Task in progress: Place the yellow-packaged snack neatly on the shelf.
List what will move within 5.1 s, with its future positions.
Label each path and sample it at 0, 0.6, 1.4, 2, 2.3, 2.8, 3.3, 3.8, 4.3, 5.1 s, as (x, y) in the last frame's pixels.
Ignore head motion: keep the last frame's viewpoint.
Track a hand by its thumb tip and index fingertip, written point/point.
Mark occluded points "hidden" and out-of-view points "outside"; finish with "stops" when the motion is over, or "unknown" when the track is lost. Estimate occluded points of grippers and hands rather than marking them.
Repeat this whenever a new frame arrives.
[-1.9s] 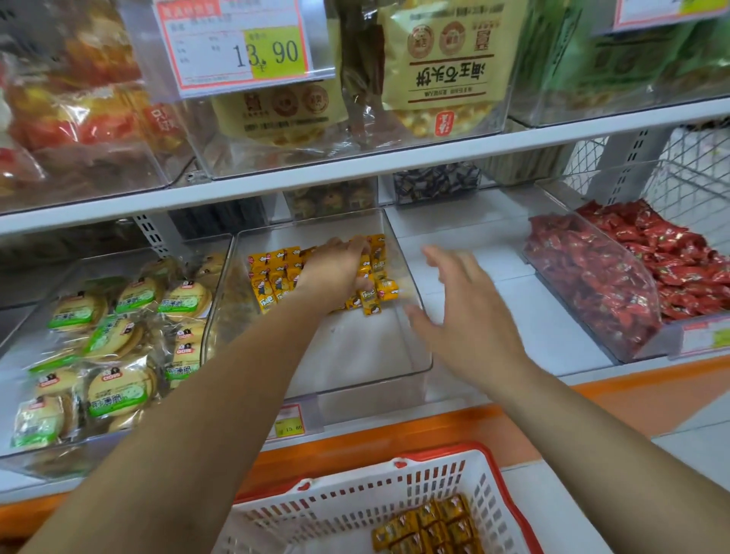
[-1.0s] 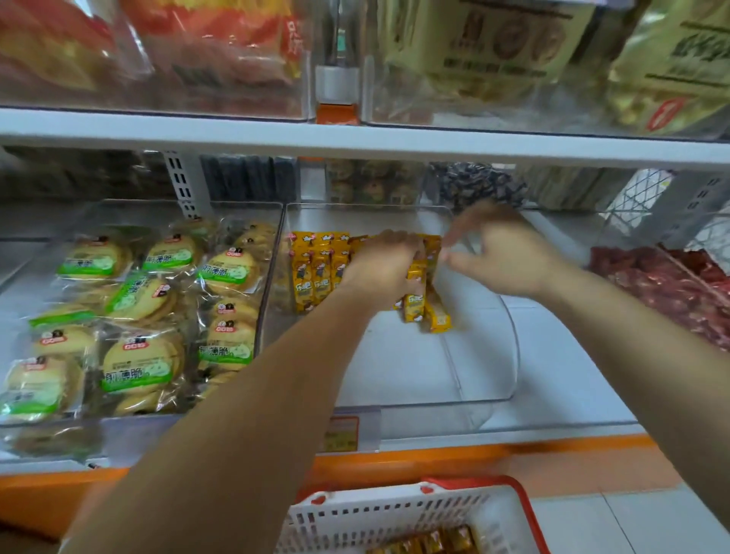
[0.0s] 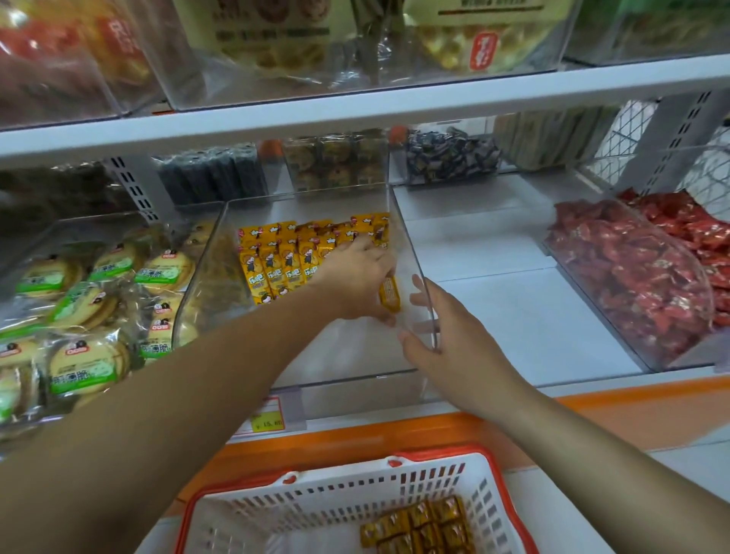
yellow snack packet: (389, 292) (382, 247) stops
yellow snack packet: hidden hidden hidden hidden hidden hidden hidden outside outside (316, 453)
yellow snack packet: hidden hidden hidden outside outside outside (361, 546) outside (197, 527) (118, 497)
left hand: (400, 319)/(388, 276) (384, 234)/(380, 220) outside outside outside outside/(361, 544) outside/(365, 534) outside outside/(295, 502) (202, 505)/(203, 495)
right hand: (393, 328)/(401, 277) (398, 328)/(399, 280) outside outside outside/(374, 546) outside/(373, 548) outside/(384, 541) outside/(329, 544) (321, 490)/(297, 445) (354, 419)/(334, 403)

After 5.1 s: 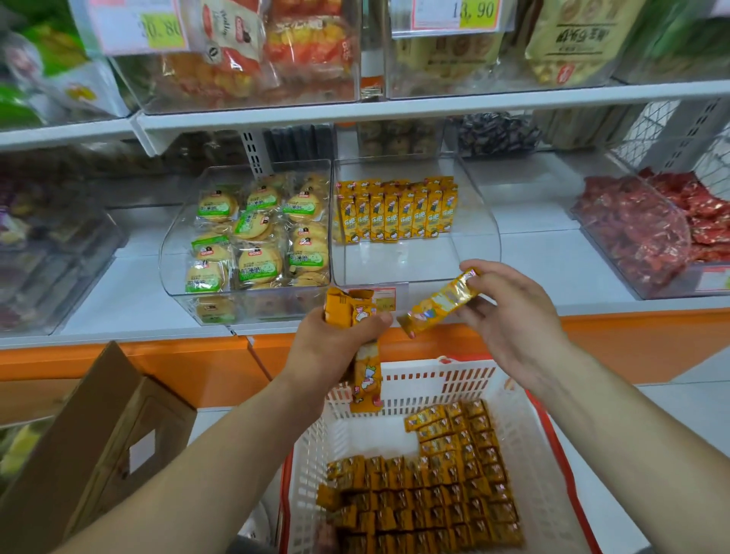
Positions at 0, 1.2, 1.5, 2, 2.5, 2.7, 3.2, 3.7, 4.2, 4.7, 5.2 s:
yellow snack packet: (438, 303) (355, 213) (349, 227) stops
yellow snack packet: (366, 366) (304, 320) (289, 314) (305, 312) (367, 294) (389, 281) (392, 269) (374, 220) (363, 222) stops
yellow snack packet: hidden hidden hidden hidden (346, 290) (340, 286) (352, 288) (312, 275) (312, 277) (388, 307) (388, 294)
yellow snack packet: (339, 311) (282, 273) (262, 272) (269, 270) (318, 279) (308, 276) (324, 274) (283, 266) (283, 265) (363, 287) (325, 273)
left hand: (390, 312)/(376, 319) (329, 275)/(307, 265) (309, 272)/(292, 262) (317, 263)/(309, 265) (352, 259)/(361, 271) (346, 274)/(348, 276) (361, 276)/(358, 272) (315, 262)/(307, 259) (313, 261)/(307, 259) (404, 299)/(398, 288) (370, 270)/(358, 263)
right hand: (464, 282)/(458, 268) (352, 223)/(360, 193) (356, 228)/(350, 205) (350, 247)/(350, 234) (367, 302)/(357, 286) (394, 275)/(383, 263) (391, 250)/(405, 234) (368, 217)/(374, 195) (371, 215)/(380, 202) (385, 280)/(380, 264) (384, 299)/(401, 303)

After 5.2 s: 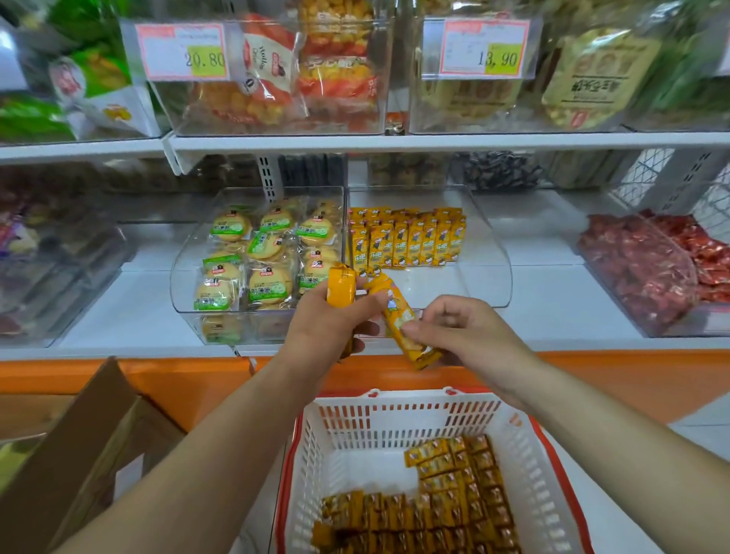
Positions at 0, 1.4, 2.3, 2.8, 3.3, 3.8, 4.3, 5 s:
yellow snack packet: (403, 321) (390, 251) stops
yellow snack packet: (341, 297) (332, 290) (379, 296) (392, 291) (407, 254) stops
left hand: (386, 295)/(374, 288) (341, 285)/(327, 266) (386, 296)/(378, 280) (392, 280)/(377, 255) (371, 305)/(341, 278) (368, 303)/(340, 273) (372, 317)/(364, 298) (409, 476)/(398, 459)
right hand: (402, 326)/(418, 330) (409, 247)/(417, 242) (405, 319)/(415, 315) (390, 290)/(391, 265) (402, 260)/(414, 249) (402, 255)/(417, 267) (413, 281)/(423, 279) (450, 464)/(454, 440)

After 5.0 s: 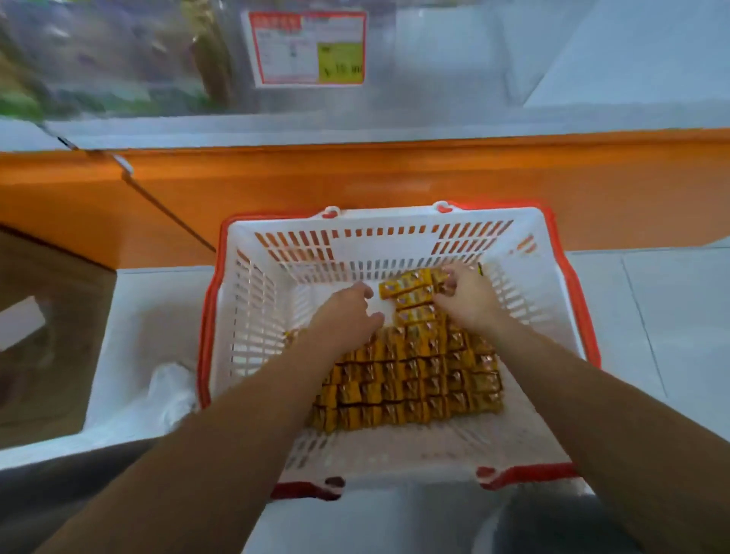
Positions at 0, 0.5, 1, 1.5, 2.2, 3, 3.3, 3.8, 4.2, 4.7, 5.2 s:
yellow snack packet: hidden (440, 274) (431, 275) (418, 260) outside outside outside outside outside outside outside
left hand: (381, 312)/(369, 294) (423, 291)/(403, 272) (423, 286)/(398, 271) (412, 276)/(401, 268) unknown
right hand: (432, 297)/(440, 272) (434, 298)/(443, 269) (422, 301)/(428, 275) (414, 300)/(416, 251) unknown

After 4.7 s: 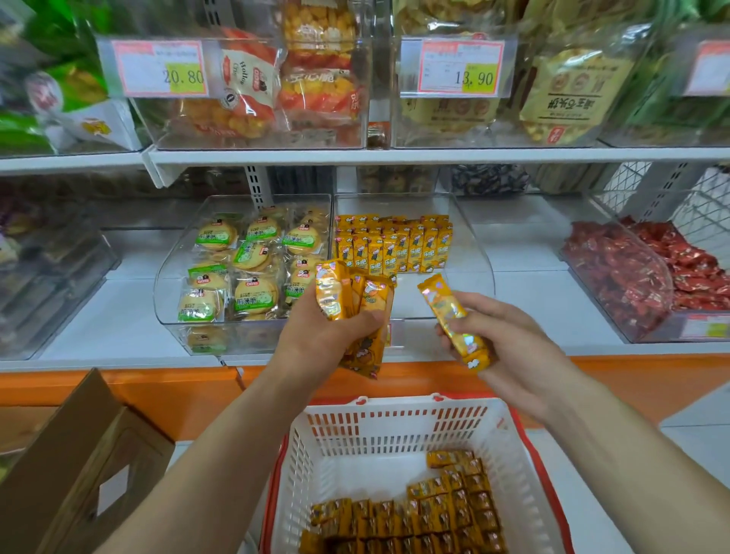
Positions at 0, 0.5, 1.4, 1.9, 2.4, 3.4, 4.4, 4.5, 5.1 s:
yellow snack packet: (456, 323) (416, 250) (405, 258) stops
yellow snack packet: (372, 326) (353, 315) (399, 332) (438, 315) (433, 329) (420, 259) stops
yellow snack packet: (355, 303) (336, 288) (384, 304) (379, 322) (372, 315) (366, 316) (428, 310) (414, 333) (444, 273)
yellow snack packet: (333, 296) (316, 284) (363, 298) (353, 300) (350, 296) (341, 295) (357, 313) (353, 310) (362, 315)
left hand: (382, 311)/(365, 290) (361, 301)/(342, 276) (408, 317)/(397, 296) (398, 309)/(393, 307) (387, 306)/(382, 301) (375, 305)/(365, 294) (394, 313)/(390, 307) (394, 312)/(390, 307) (380, 324)/(375, 316)
right hand: (447, 327)/(439, 299) (417, 256)/(416, 234) (406, 294)/(395, 285) (456, 318)/(458, 302) (427, 332)/(421, 284) (421, 259)/(425, 246) (435, 312)/(440, 300) (411, 338)/(422, 333) (446, 276)/(465, 253)

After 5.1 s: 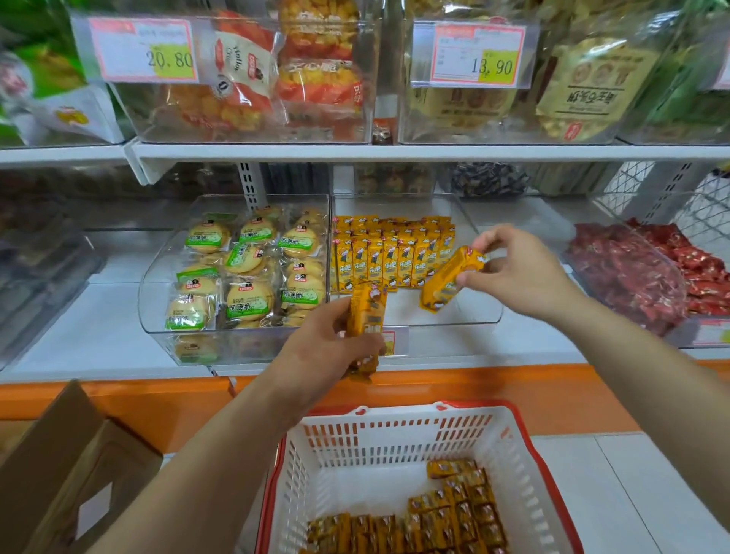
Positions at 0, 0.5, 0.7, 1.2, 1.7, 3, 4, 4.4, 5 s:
yellow snack packet: (452, 278) (440, 263) (436, 263) (444, 256) (444, 256) (450, 249) (461, 256) (461, 256) hidden
yellow snack packet: (366, 323) (378, 313) (381, 314) (413, 313) (445, 327) (425, 244) hidden hidden hidden
left hand: (386, 333)/(380, 324) (384, 321)/(379, 298) (387, 317)/(383, 298) (420, 333)/(416, 294) (450, 318)/(436, 293) (435, 251)/(431, 232) (446, 271)/(444, 218) (456, 332)/(436, 315) (420, 501)/(407, 478)
right hand: (454, 281)/(474, 256) (439, 255)/(435, 234) (436, 255)/(434, 237) (429, 300)/(414, 269) (472, 298)/(460, 271) (454, 243)/(446, 230) (461, 265)/(474, 224) (468, 287)/(468, 257) (463, 483)/(453, 467)

